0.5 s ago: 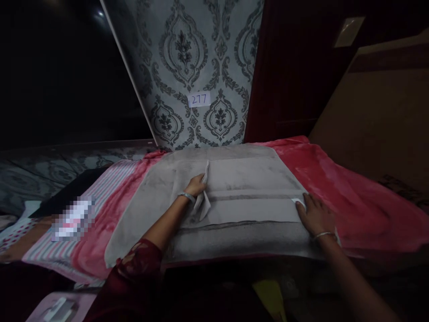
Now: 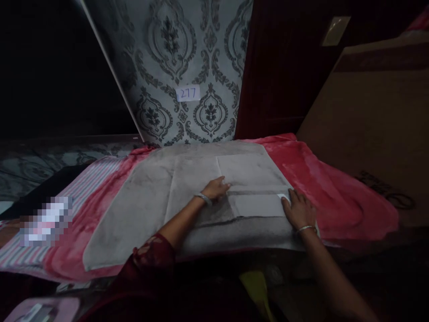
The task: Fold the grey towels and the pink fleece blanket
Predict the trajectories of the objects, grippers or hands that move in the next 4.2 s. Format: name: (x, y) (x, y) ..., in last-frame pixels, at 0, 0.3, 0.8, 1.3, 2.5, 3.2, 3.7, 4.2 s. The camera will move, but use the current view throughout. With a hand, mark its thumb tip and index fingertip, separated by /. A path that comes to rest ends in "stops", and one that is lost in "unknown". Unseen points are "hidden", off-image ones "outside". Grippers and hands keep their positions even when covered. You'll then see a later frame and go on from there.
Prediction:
grey towel with striped border and white label: (227, 188) (229, 190) (226, 190) (226, 190) (228, 200) (225, 190) stops
left hand: (229, 188)/(225, 181) (174, 187)/(172, 181) (177, 190)/(173, 185) (178, 193)/(172, 184) (180, 163)/(178, 162) (180, 178)/(173, 169) (181, 193)/(172, 179) (191, 182)/(188, 171)
right hand: (285, 199)/(290, 191) (242, 180)/(240, 174) (218, 172)/(215, 162) (216, 163)/(215, 158) (219, 166)/(219, 158) (222, 185)/(224, 173) (225, 195)/(226, 180) (201, 180)/(198, 169)

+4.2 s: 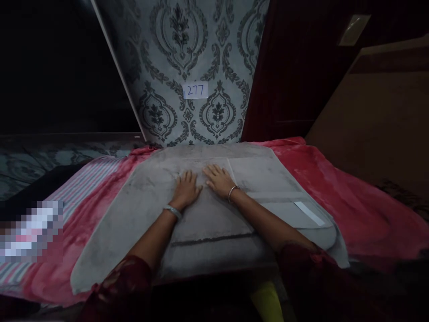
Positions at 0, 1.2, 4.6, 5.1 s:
grey towel with striped border and white label: (233, 195) (233, 201) (221, 217) (222, 216)
left hand: (197, 186)/(194, 174) (183, 180)/(177, 173) (164, 190)/(160, 184) (173, 195)/(172, 196)
right hand: (208, 183)/(204, 172) (220, 170)/(217, 164) unknown

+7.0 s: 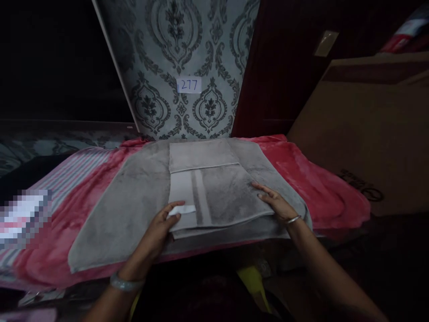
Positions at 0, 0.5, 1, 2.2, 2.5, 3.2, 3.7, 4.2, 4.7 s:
grey towel with striped border and white label: (213, 185) (210, 220) (205, 191) (204, 182) (203, 182) (204, 181) (204, 182) (205, 183) (201, 186)
left hand: (185, 212)/(184, 201) (132, 290)/(147, 260) (129, 211)/(130, 210) (171, 160)/(169, 163) (167, 158)/(165, 158) (192, 173)/(186, 164) (214, 172)/(212, 161) (192, 163)/(187, 158) (169, 160)/(166, 158)
right hand: (256, 194)/(252, 184) (290, 247)/(277, 242) (278, 200)/(280, 206) (229, 156)/(233, 161) (237, 153)/(236, 154) (213, 170)/(210, 163) (214, 162)/(211, 157) (213, 164)/(211, 159) (231, 160)/(234, 155)

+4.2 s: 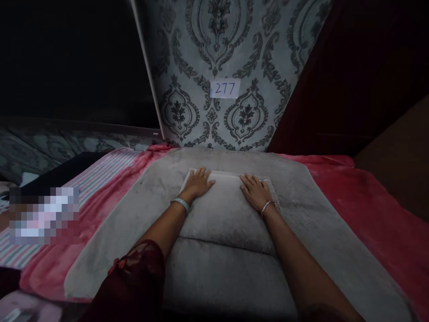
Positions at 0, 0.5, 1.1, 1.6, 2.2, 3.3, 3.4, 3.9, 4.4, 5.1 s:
grey towel with striped border and white label: (228, 207) (222, 209) (226, 206) (225, 202) (204, 217) (203, 223) (202, 223) (203, 224) (197, 217) (203, 221)
left hand: (215, 181)/(211, 172) (190, 172)/(187, 169) (198, 178)/(194, 179) (192, 179)/(191, 171) unknown
right hand: (242, 186)/(239, 177) (265, 183)/(271, 176) (267, 182)/(265, 184) (268, 183)/(270, 167) (255, 202)/(258, 187) (231, 202)/(227, 189) (233, 186)/(228, 177) (226, 190)/(226, 183) (228, 189)/(228, 184) (227, 226)/(227, 210)

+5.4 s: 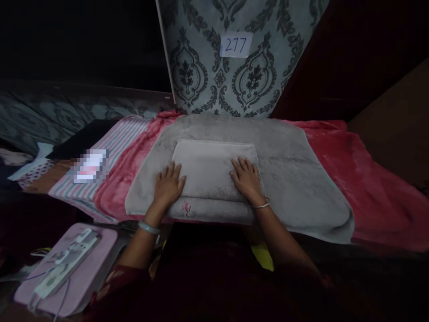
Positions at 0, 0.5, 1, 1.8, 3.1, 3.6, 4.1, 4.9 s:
grey towel with striped border and white label: (213, 170) (211, 171) (212, 169) (215, 160) (213, 177) (216, 173) stops
left hand: (185, 178)/(181, 166) (175, 160)/(171, 155) (182, 149)/(179, 148) unknown
right hand: (232, 172)/(232, 161) (252, 161)/(256, 151) (247, 156)/(246, 155) (272, 169)/(267, 165) (234, 156)/(233, 149) (239, 163)/(236, 150) (239, 183)/(234, 171) (258, 191)/(251, 187)

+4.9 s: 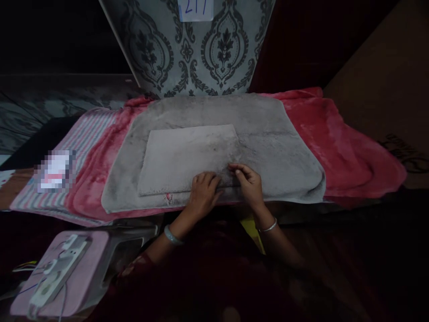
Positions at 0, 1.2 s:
left hand: (220, 190)/(222, 180) (205, 163)/(205, 150)
right hand: (235, 170)/(229, 167) (208, 145)/(205, 134)

